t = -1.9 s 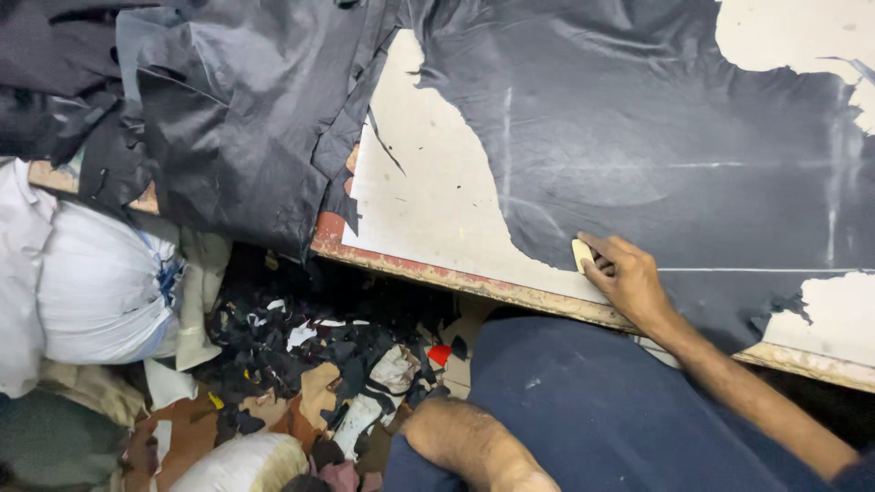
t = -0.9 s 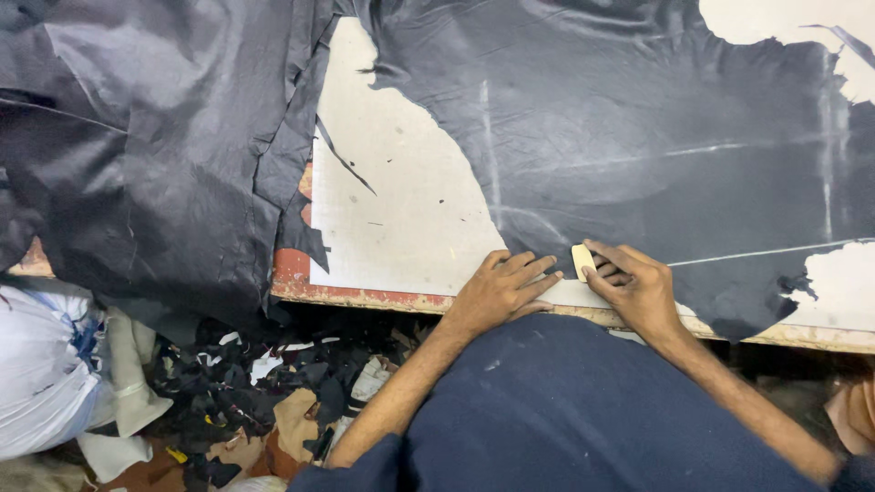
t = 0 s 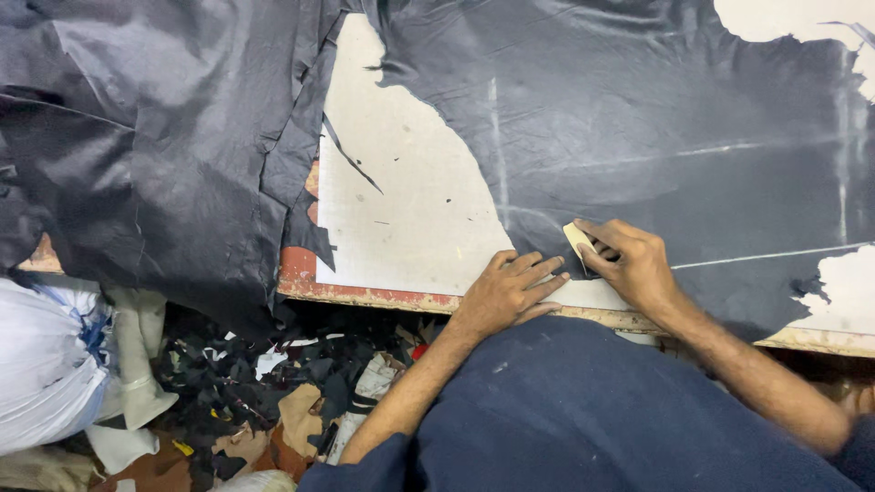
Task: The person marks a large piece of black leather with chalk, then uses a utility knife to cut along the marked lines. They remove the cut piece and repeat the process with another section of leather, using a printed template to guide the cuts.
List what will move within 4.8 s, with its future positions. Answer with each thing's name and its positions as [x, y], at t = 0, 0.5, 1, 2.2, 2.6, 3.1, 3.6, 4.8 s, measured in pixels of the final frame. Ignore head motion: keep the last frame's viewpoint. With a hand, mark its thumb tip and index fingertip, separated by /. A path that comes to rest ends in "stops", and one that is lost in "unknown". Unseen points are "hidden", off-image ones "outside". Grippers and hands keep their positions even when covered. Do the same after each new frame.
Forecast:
pale yellow tailor's chalk: [578, 241] [546, 210] [485, 195] [703, 224] [702, 225] [634, 182] [573, 170] [599, 123]
left hand: [558, 309]/[565, 277] [552, 306]/[564, 272] [549, 304]/[557, 271] [557, 240]/[560, 199] [536, 192]/[544, 164] [487, 195]/[483, 162] [470, 191]/[479, 161] [469, 185]/[474, 160]
right hand: [582, 249]/[578, 222] [555, 221]/[542, 199] [505, 198]/[482, 181] [709, 225]/[713, 213] [706, 225]/[712, 216] [650, 180]/[649, 171] [601, 169]/[587, 160] [615, 133]/[618, 120]

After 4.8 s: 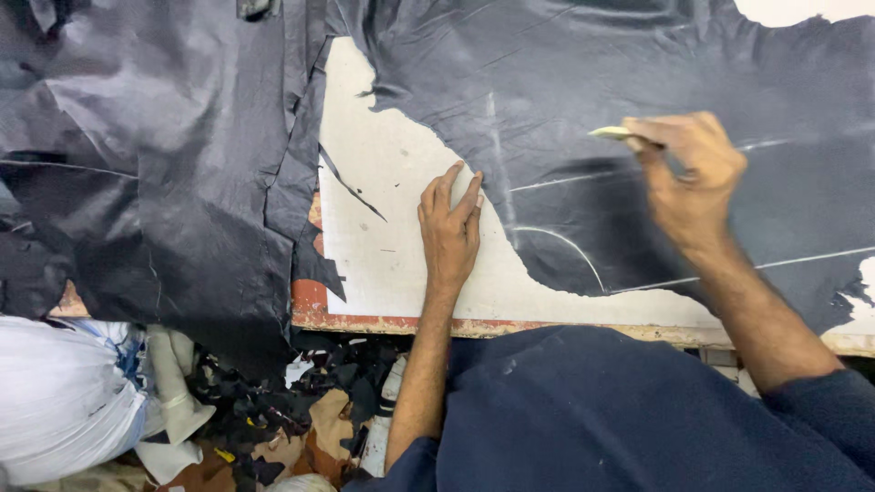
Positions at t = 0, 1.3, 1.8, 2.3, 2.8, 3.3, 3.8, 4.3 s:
pale yellow tailor's chalk: [612, 133] outside outside outside stops
teal utility knife: hidden outside outside outside [662, 261] [620, 270] [627, 268] [735, 241]
left hand: [479, 202]/[482, 176] [471, 203]/[472, 176] [659, 274]/[654, 252] [605, 307]/[572, 300] [630, 299]/[573, 290] [668, 285]/[568, 285] [644, 275]/[564, 257] [641, 272]/[558, 254]
right hand: [630, 144]/[633, 132] outside outside outside [690, 267]/[651, 261] [634, 276]/[604, 274] [649, 267]/[611, 269] [756, 244]/[715, 247]

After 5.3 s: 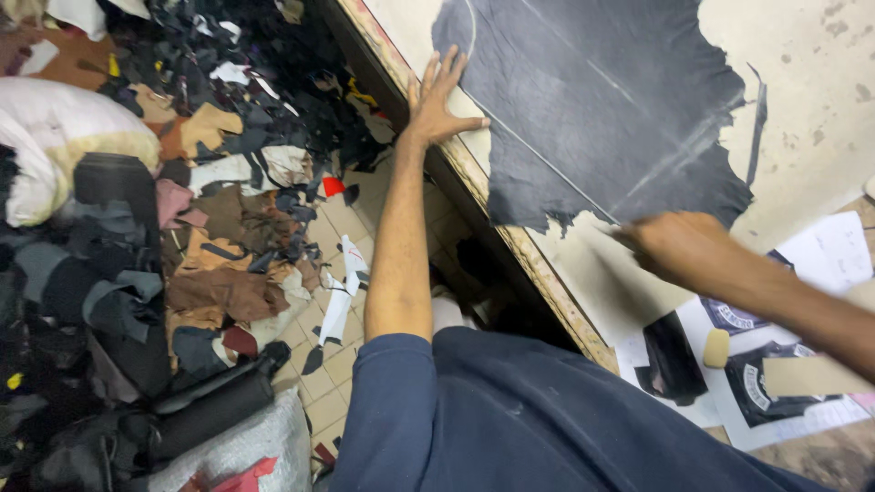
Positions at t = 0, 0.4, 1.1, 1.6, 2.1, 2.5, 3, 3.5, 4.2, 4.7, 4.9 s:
teal utility knife: [622, 235] [558, 256] [479, 2] [489, 9] [495, 52] [475, 101] [446, 134] [490, 195] [656, 176] [652, 178] [648, 182]
left hand: [489, 130]/[464, 49] [472, 97]/[459, 41] [462, 14]/outside [466, 16]/outside [466, 17]/outside [466, 20]/outside [456, 13]/outside outside [665, 130]/[700, 143] [657, 132]/[692, 155] [661, 135]/[694, 155]
right hand: [637, 252]/[612, 225] [550, 259]/[534, 230] [477, 15]/outside [489, 22]/[480, 0] [492, 67]/[490, 40] [467, 98]/[481, 72] [444, 107]/[461, 90] [483, 183]/[506, 164] [642, 181]/[671, 165] [640, 178]/[667, 162] [633, 187]/[660, 170]

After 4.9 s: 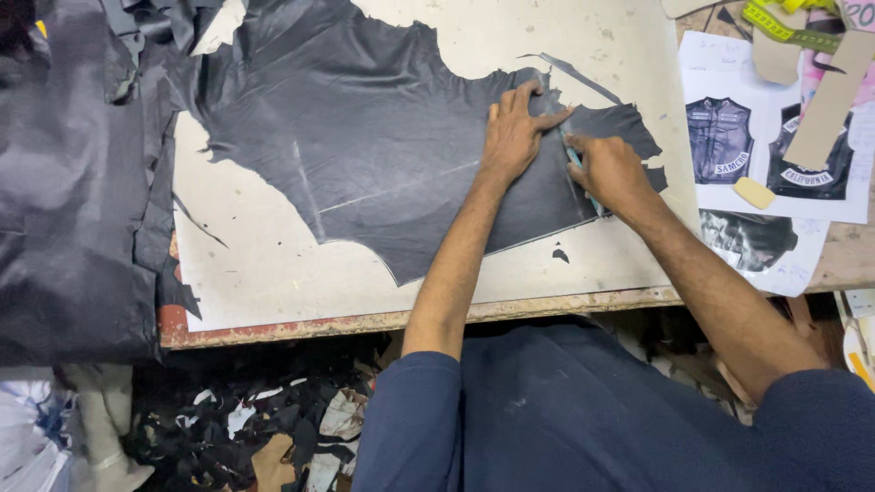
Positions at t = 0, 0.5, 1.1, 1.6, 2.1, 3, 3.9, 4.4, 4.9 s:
teal utility knife: [574, 157] [621, 297] [659, 166] [408, 160] [328, 194] [368, 179] [498, 143] [618, 102] [457, 270]
left hand: [536, 125]/[570, 110] [537, 125]/[565, 98] [499, 200]/[498, 176] [295, 195]/[280, 190] [300, 193]/[293, 196] [300, 196]/[294, 185] [299, 197]/[293, 186] [299, 194]/[274, 181] [309, 193]/[301, 192]
right hand: [572, 171]/[569, 143] [615, 308]/[613, 274] [659, 186]/[651, 149] [440, 154]/[406, 158] [337, 193]/[323, 193] [377, 178]/[349, 183] [532, 112]/[487, 140] [677, 83]/[614, 90] [450, 284]/[441, 256]

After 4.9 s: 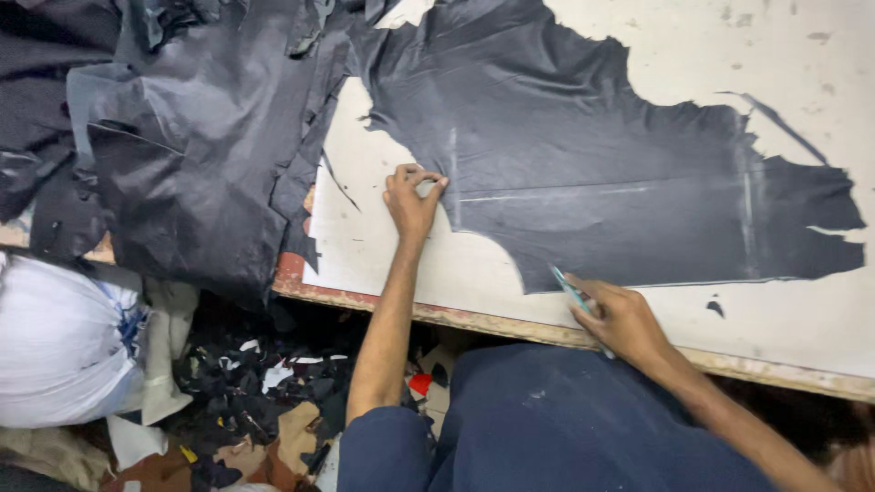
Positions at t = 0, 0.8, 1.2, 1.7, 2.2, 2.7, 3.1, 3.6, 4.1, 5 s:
teal utility knife: [576, 297] [443, 222] [466, 302] outside outside stops
large black leather hide: [547, 130] [547, 130] [547, 130] [547, 130] [547, 130] [547, 130] [547, 130] [547, 130] [521, 102] [579, 216]
long leather panel with curved notch: [615, 235] [615, 235] [615, 235] [615, 235] [651, 237] [772, 216] outside outside outside outside
small jagged black leather offcut: [807, 225] [807, 225] [807, 225] [807, 225] [796, 230] outside stops
left hand: [446, 184]/[438, 180] [454, 190]/[449, 185] [466, 202]/[458, 189] [477, 210]/[466, 196] [500, 237]/[498, 230] [627, 292]/[633, 286] [590, 23]/[598, 4] [618, 67]/[625, 27] [440, 189]/[423, 193] [484, 286]/[472, 284]
right hand: [573, 309]/[569, 278] [466, 241]/[471, 213] [485, 312]/[488, 283] [851, 252]/outside [839, 185]/[849, 181] [700, 221]/[681, 170] outside outside [710, 142]/[739, 125] [797, 298]/[781, 285]

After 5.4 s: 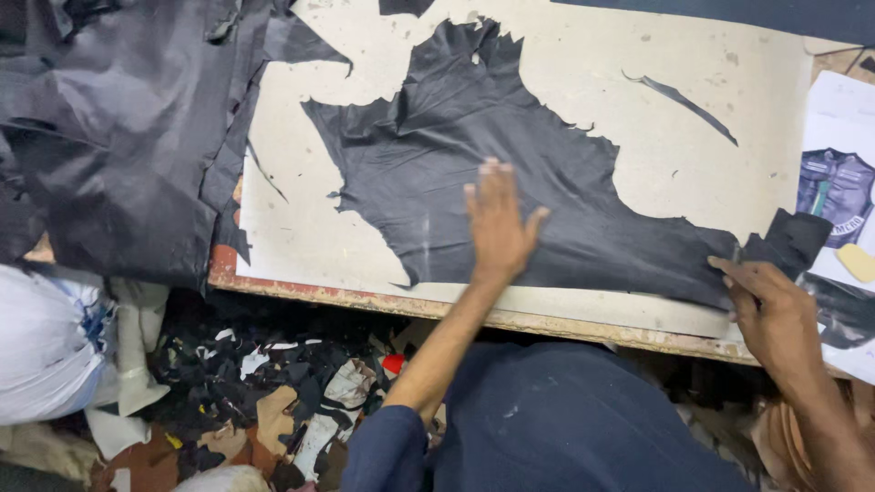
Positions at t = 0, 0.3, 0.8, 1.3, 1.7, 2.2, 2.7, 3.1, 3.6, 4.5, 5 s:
large black leather hide: [506, 178] [499, 190] [447, 173] [413, 154] [420, 114] [462, 153] [446, 152] [399, 146] [341, 155] stops
long leather panel with curved notch: [752, 14] [752, 14] [752, 14] [752, 14] [752, 14] [752, 14] [752, 14] outside [435, 131] [511, 227] [428, 190]
left hand: [551, 215]/[509, 171] [706, 341]/[722, 276] [347, 133]/[321, 105] [335, 120]/[325, 121] [332, 116]/[322, 120] [325, 120]/[316, 129] [331, 133]/[313, 123] [331, 123]/[314, 125] [327, 120]/[316, 107] [411, 168]/[427, 156] [382, 109]/[381, 90]
right hand: [732, 283]/[715, 260] [741, 297]/[733, 253] [528, 275]/[535, 219] [434, 198]/[407, 160] [382, 163]/[385, 104] [647, 249]/[710, 228] [601, 165]/[610, 128] [582, 13]/outside [542, 214]/[523, 199] [643, 297]/[629, 279] [593, 268]/[574, 256]

